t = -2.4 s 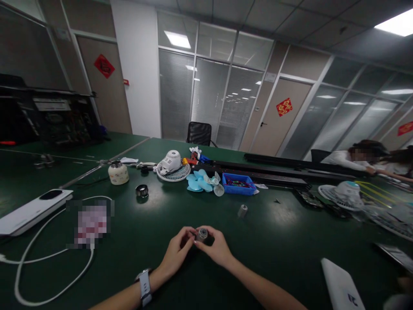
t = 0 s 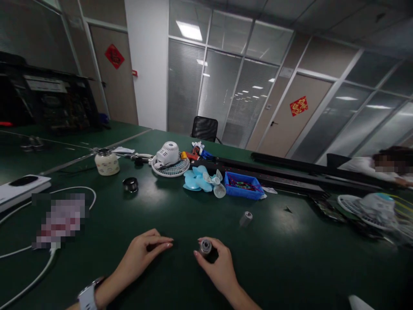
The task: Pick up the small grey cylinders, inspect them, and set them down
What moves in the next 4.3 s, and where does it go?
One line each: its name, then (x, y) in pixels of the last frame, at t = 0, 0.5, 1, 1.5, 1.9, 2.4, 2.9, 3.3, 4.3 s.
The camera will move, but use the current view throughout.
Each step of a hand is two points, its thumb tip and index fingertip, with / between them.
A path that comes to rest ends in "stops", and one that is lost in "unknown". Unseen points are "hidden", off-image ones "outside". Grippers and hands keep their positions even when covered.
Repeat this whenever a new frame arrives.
small grey cylinder: (206, 248) (212, 247) (228, 245) (259, 238) (262, 227) (260, 231) stops
tiny dark insert: (174, 242) (179, 242) (180, 244) (182, 245) (184, 258) (182, 255) (205, 244) (260, 218) hidden
left hand: (168, 246)/(172, 241) (177, 241)/(180, 239) unknown
right hand: (196, 255)/(198, 243) (203, 250)/(205, 238) (220, 249)/(222, 240) (249, 242)/(252, 232) (255, 228)/(257, 223) (212, 254)/(214, 237) (209, 244)/(208, 239) (265, 221)/(262, 216) (245, 223)/(253, 214)

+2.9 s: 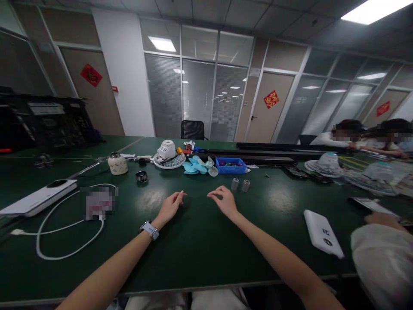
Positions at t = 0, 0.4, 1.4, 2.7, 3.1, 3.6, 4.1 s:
small grey cylinder: (235, 184) (235, 184) (234, 183) (190, 200) (195, 200) stops
tiny dark insert: (208, 195) (244, 178) hidden hidden hidden hidden hidden
left hand: (183, 192)/(185, 195) (183, 193)/(186, 196) (185, 194)/(188, 197) (185, 192)/(185, 191) (186, 202)/(185, 203) (182, 193)/(185, 198) (181, 191)/(184, 197)
right hand: (210, 194)/(209, 193) (247, 178)/(245, 177) (234, 183)/(239, 177) (188, 207)/(191, 200) (193, 204)/(197, 198) stops

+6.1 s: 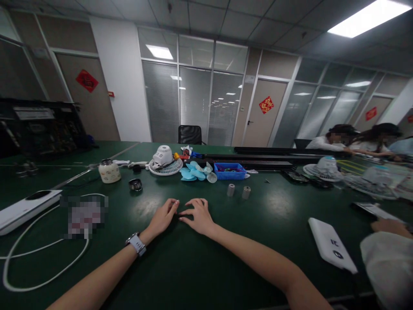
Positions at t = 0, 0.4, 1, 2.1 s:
tiny dark insert: (179, 216) (195, 208) (230, 185) (232, 183)
right hand: (181, 219)/(181, 214) (196, 209)/(197, 208) (232, 184)/(231, 185) (234, 183)/(233, 183)

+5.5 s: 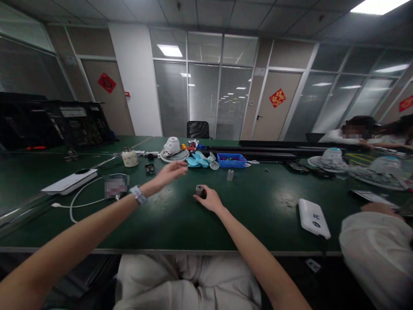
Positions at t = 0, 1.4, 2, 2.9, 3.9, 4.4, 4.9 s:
small grey cylinder: (199, 190) (203, 196) (205, 197) (240, 187) stops
tiny dark insert: hidden (189, 194) (194, 199) (194, 199) (221, 174) (240, 177) hidden
right hand: (194, 197)/(197, 188) (198, 200)/(203, 193) (200, 199)/(204, 195) (236, 186)/(240, 180) (220, 178)/(221, 177) (241, 178)/(242, 178) (232, 174)/(240, 168)

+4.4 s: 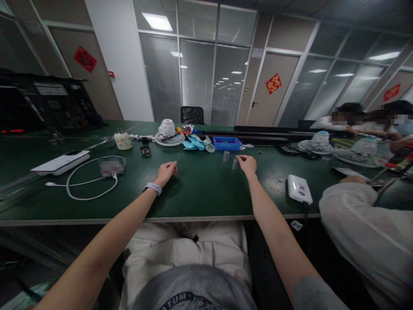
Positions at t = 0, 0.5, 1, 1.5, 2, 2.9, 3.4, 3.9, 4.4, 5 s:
small grey cylinder: (226, 157) (226, 157) (226, 156) (199, 169) (201, 171) (200, 173) (212, 174) (241, 168) stops
tiny dark insert: hidden hidden hidden hidden hidden (192, 178) (188, 179) (188, 179) (188, 179) (216, 156)
left hand: (177, 162)/(176, 170) (178, 162)/(177, 171) (179, 163)/(177, 172) (190, 169)/(189, 167) (200, 169)/(199, 167) (191, 180)/(190, 176) (182, 164)/(184, 168) (182, 165)/(183, 169) (179, 163)/(181, 168) (179, 163)/(180, 167)
right hand: (237, 156)/(237, 157) (229, 153)/(236, 148) (224, 155)/(226, 153) (196, 174)/(196, 167) (194, 176)/(197, 168) (196, 178)/(199, 171) (212, 181)/(210, 172) (236, 173)/(240, 169) (214, 173)/(216, 166) (218, 159)/(219, 159)

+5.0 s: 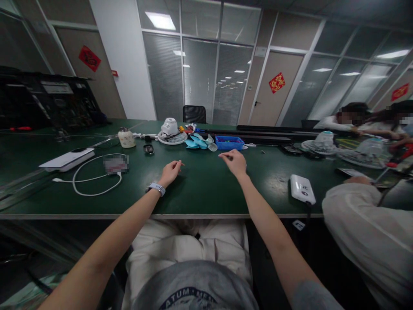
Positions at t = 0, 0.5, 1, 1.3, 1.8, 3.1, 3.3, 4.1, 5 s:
small grey cylinder: (239, 162) (239, 162) (239, 162) (239, 161) (240, 162) (237, 152) (225, 148) (202, 157) (205, 158)
tiny dark insert: (219, 155) (242, 161) hidden hidden hidden hidden hidden hidden hidden
left hand: (182, 161)/(184, 166) (182, 161)/(183, 166) (182, 161)/(183, 166) (182, 161)/(183, 165) (181, 162)/(181, 164) (191, 155)/(192, 161) (192, 155)/(193, 160) (201, 159)/(203, 160) (187, 159)/(188, 161)
right hand: (221, 158)/(222, 157) (243, 161)/(244, 162) (238, 167)/(242, 162) (237, 167)/(245, 159) (238, 169)/(242, 160) (236, 161)/(240, 160) (223, 159)/(227, 158) (199, 170)/(201, 165) (206, 169)/(207, 162)

